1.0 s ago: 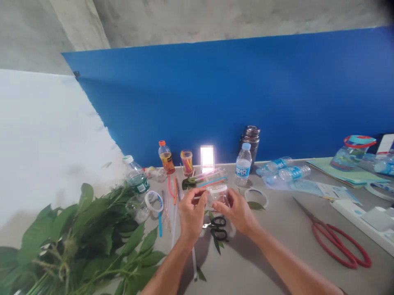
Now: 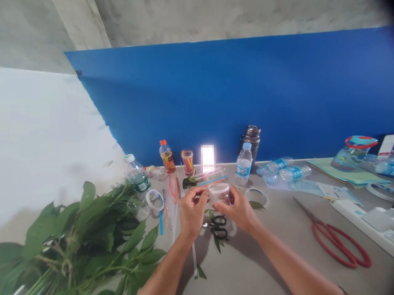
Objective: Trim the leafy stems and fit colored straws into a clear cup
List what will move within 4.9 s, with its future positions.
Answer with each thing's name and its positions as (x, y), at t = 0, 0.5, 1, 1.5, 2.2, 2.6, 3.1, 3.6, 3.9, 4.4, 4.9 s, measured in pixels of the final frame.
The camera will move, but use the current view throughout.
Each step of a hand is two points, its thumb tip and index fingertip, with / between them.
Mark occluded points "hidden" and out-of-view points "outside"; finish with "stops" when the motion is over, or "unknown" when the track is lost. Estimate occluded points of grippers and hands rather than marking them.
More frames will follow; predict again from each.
clear plastic cup: (219, 195) (219, 195) (219, 195) (219, 195) (219, 195) (220, 194) (219, 194) (217, 195) (218, 195) (220, 194) (226, 187)
left hand: (207, 191)/(208, 192) (208, 191)/(209, 192) (208, 191)/(209, 192) (209, 191)/(209, 192) (207, 192)/(209, 191) (209, 193)/(212, 191) (207, 194)/(209, 194) (205, 191)/(202, 194) (205, 192)/(201, 195) (203, 190)/(202, 193) (215, 196)/(215, 194)
right hand: (215, 203)/(223, 200) (214, 204)/(222, 199) (214, 205)/(222, 199) (213, 205)/(222, 197) (213, 203)/(222, 196) (213, 200)/(227, 193) (213, 203)/(224, 194) (219, 200)/(213, 196) (222, 201)/(213, 192) (227, 191)/(215, 190) (231, 187)/(223, 182)

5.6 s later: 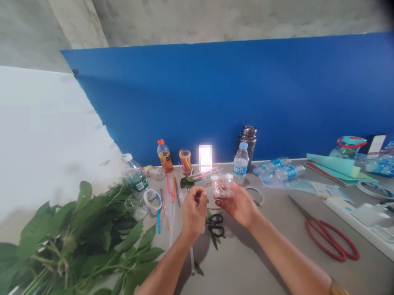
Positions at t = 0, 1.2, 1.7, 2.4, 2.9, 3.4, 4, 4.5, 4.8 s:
clear plastic cup: (223, 186) (219, 187) (227, 185) (234, 202) (230, 216) (220, 216) (222, 194) (221, 190) (217, 187)
white tape backing strip: (207, 185) (203, 186) (204, 183) (204, 186) (204, 188) (208, 172) (235, 215) (186, 290) (185, 290)
left hand: (206, 192)/(206, 196) (201, 186)/(201, 191) (196, 183)/(195, 188) (187, 179)/(186, 184) (176, 167)/(173, 171) (197, 142)/(197, 145) (219, 189)/(223, 190) (217, 200)/(216, 200) (212, 188)/(210, 185)
right hand: (228, 183)/(219, 184) (220, 194)/(214, 183) (235, 182)/(223, 180) (240, 185)/(224, 198) (232, 200)/(217, 209) (218, 200)/(219, 210) (227, 186)/(221, 185) (228, 184)/(224, 181) (224, 187)/(221, 183)

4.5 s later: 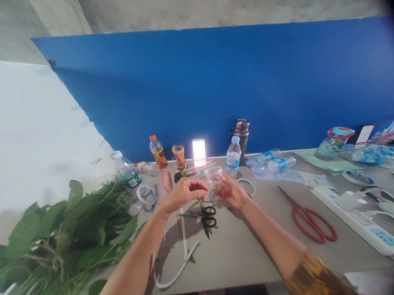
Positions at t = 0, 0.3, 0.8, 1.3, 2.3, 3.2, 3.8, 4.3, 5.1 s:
clear plastic cup: (213, 184) (209, 181) (205, 179) (188, 174) (192, 176) (195, 177) (198, 178) stops
white tape roll: (244, 188) (244, 188) (244, 188) (244, 188) (244, 188) (244, 188) (239, 175) (221, 180) (219, 181)
white tape backing strip: (177, 277) (177, 277) (178, 278) (177, 276) (178, 271) (178, 272) (180, 270) (179, 271) (175, 268)
small black scissors: (204, 216) (204, 216) (204, 216) (204, 216) (205, 216) (212, 218) stops
thin stem with a leaf: hidden hidden (228, 197) (228, 197) (228, 197) (220, 199) (225, 197) stops
left hand: (207, 193)/(207, 194) (204, 183)/(202, 180) (210, 187)/(208, 180) (196, 177)/(191, 166) (199, 180)/(194, 170) (198, 182)/(198, 172) (199, 183)/(201, 177) (197, 182)/(200, 179) (192, 181)/(199, 178)
right hand: (219, 177)/(216, 175) (216, 181)/(213, 177) (210, 184)/(206, 178) (213, 189)/(213, 190) (207, 220)/(205, 216) (218, 192)/(219, 196) (242, 176)/(242, 176) (221, 179)/(218, 179) (223, 182)/(219, 182)

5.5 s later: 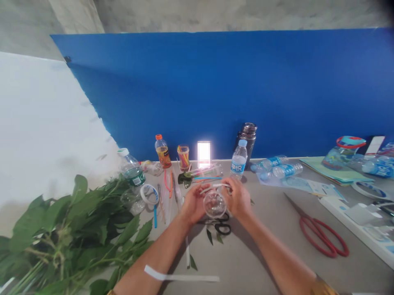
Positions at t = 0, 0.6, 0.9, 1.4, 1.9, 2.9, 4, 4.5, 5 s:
clear plastic cup: (214, 202) (222, 194) (211, 182) (206, 183) (206, 183) (207, 182) stops
white tape roll: (221, 188) (231, 183) (227, 181) (220, 188) (219, 190) (221, 194) stops
left hand: (203, 184)/(209, 186) (218, 201)/(223, 182) (211, 187)/(212, 181) (201, 178)/(203, 180) (199, 177)/(201, 181) (198, 177)/(204, 181) (202, 178)/(201, 181) (202, 178)/(202, 181) (211, 185)/(206, 182)
right hand: (224, 186)/(220, 185) (230, 182)/(227, 181) (228, 180)/(227, 178) (219, 187)/(218, 190) stops

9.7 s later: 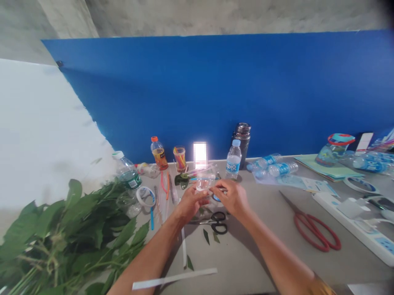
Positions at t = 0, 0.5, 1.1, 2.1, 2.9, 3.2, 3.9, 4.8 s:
left hand: (208, 191)/(209, 184) (203, 188)/(205, 184) (202, 185)/(197, 181) (201, 186)/(202, 184) (207, 186)/(205, 180) (213, 196)/(205, 181) (201, 187)/(204, 184) (204, 199)/(209, 185)
right hand: (212, 187)/(214, 192) (216, 186)/(215, 188) (216, 187)/(214, 190) (216, 187)/(215, 191) (214, 189)/(214, 180) unknown

